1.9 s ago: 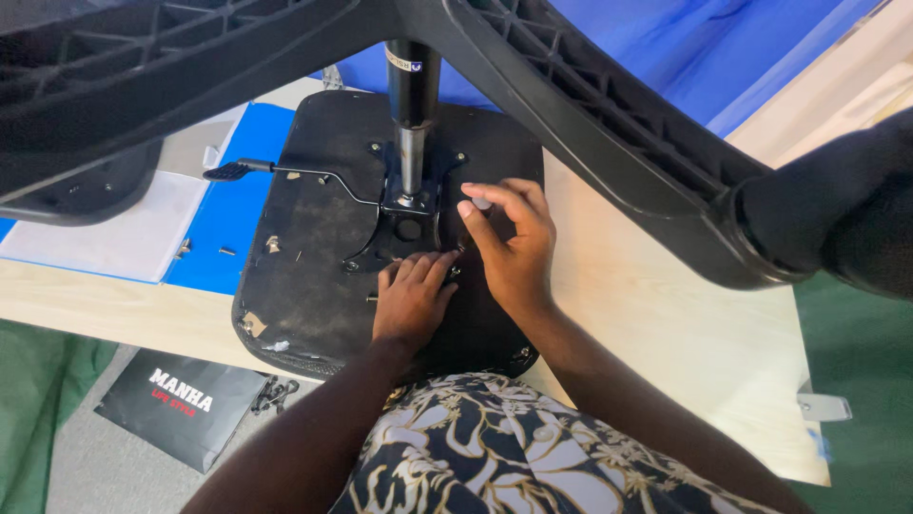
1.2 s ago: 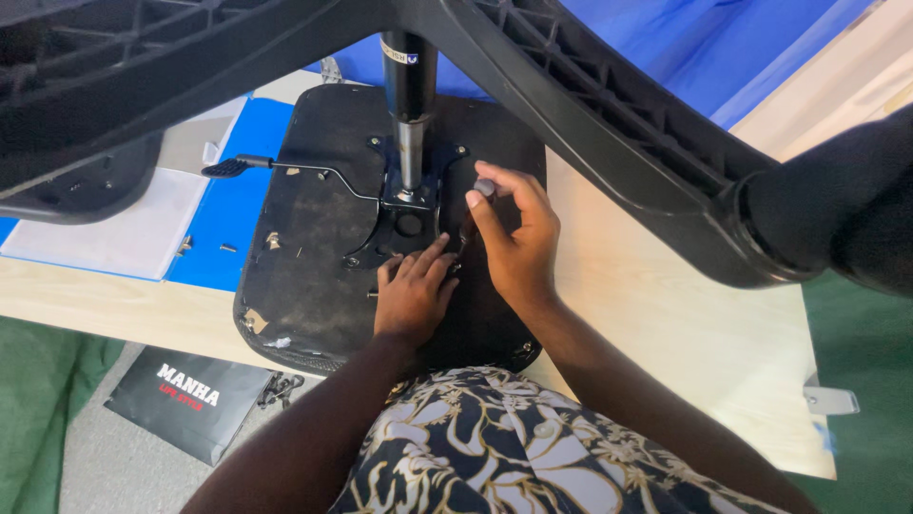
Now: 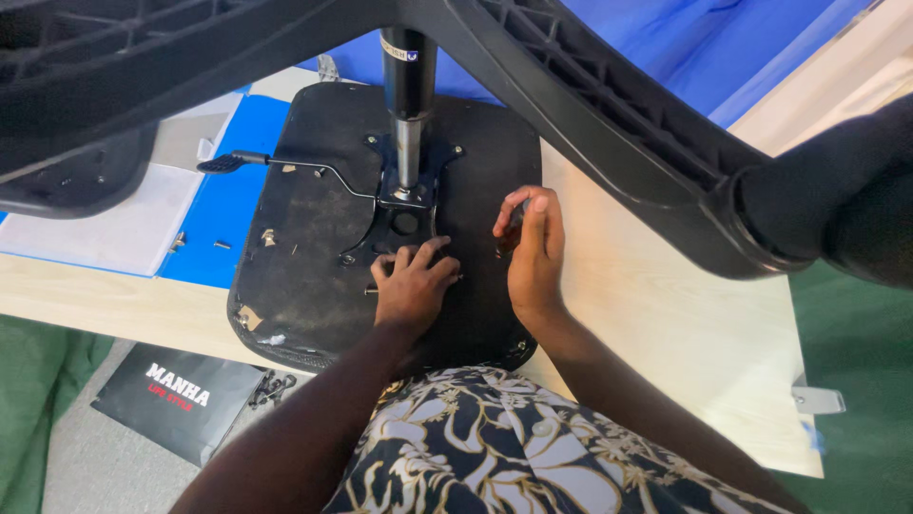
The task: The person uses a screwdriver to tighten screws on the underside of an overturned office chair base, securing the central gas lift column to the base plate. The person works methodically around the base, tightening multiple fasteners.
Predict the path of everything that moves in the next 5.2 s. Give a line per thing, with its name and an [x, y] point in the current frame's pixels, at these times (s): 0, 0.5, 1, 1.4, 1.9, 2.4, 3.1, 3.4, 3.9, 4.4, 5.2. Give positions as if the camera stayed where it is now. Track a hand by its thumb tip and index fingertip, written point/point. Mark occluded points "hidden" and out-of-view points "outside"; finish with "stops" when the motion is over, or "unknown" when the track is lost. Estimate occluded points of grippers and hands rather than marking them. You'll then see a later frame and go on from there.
screwdriver with dark red handle: [509, 236] [532, 237] [547, 237] [564, 252] [555, 267] [560, 268] [557, 262] [558, 263] [528, 265] [508, 241] [451, 160]
left hand: [451, 279]/[454, 268] [440, 274]/[429, 267] [416, 259]/[416, 217] [436, 260]/[425, 216] [442, 258]/[423, 220] [446, 272]/[422, 229] [440, 270]/[414, 230] [435, 274]/[415, 230] [464, 292]/[448, 247] [455, 293]/[459, 260] [412, 191]/[406, 180]
right hand: [543, 200]/[511, 204] [546, 208]/[546, 195] [561, 217]/[561, 208] [579, 229]/[581, 222] [567, 243]/[571, 236] [574, 245]/[579, 239] [572, 238]/[577, 231] [570, 237]/[574, 233] [522, 248]/[528, 242] [477, 221]/[493, 239] [428, 170]/[437, 154]

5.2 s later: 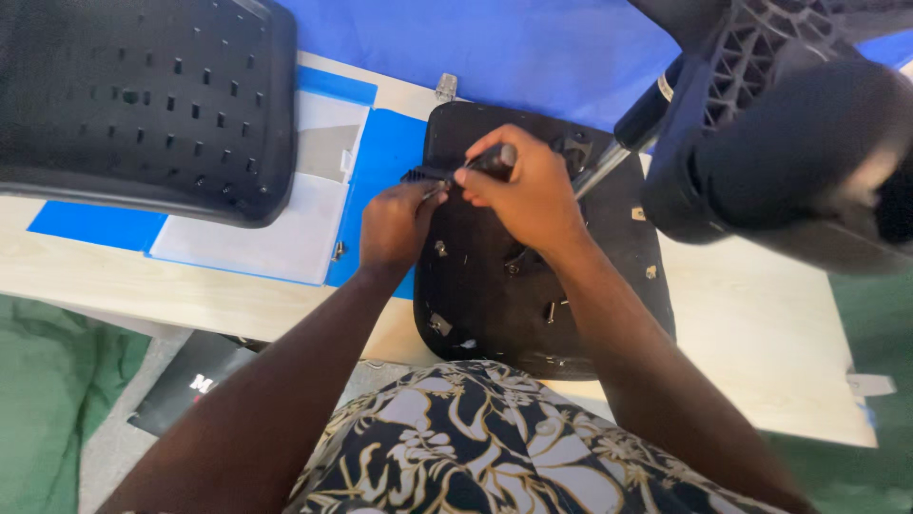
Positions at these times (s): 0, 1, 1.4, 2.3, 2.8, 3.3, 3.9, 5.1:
screwdriver with dark red handle: [482, 164] [514, 116] [512, 116] [515, 111] [517, 110] [505, 111] [506, 103] [502, 112]
left hand: [444, 194]/[439, 184] [464, 173]/[479, 138] [456, 176]/[478, 140] [460, 174]/[477, 135] [458, 176]/[475, 138] [459, 190]/[471, 138] [469, 179]/[466, 147] [467, 180]/[462, 156]
right hand: [460, 172]/[470, 159] [516, 102]/[541, 85] [515, 104]/[539, 89] [512, 102]/[537, 84] [516, 96]/[540, 83] [511, 115]/[514, 104] [521, 111]/[512, 96] [522, 112]/[500, 103]

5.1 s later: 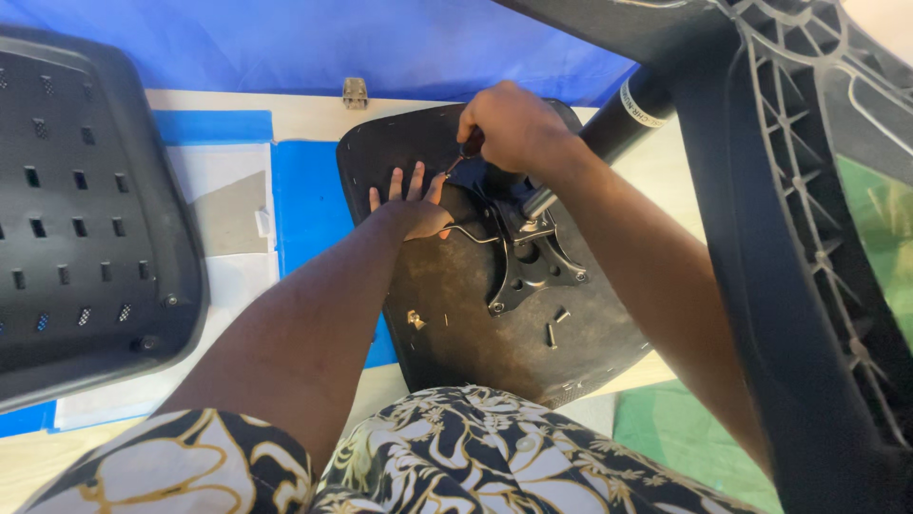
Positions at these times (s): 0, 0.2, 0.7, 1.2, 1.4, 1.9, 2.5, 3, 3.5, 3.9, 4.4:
right hand: [490, 142]/[466, 137] [464, 132]/[480, 110] [472, 155]/[486, 156] [489, 147]/[472, 142] [472, 147]/[475, 124] [464, 107]/[478, 64] [467, 98]/[468, 69] [487, 105]/[483, 81] [497, 106]/[492, 80] [477, 107]/[480, 90] [478, 106]/[482, 90]

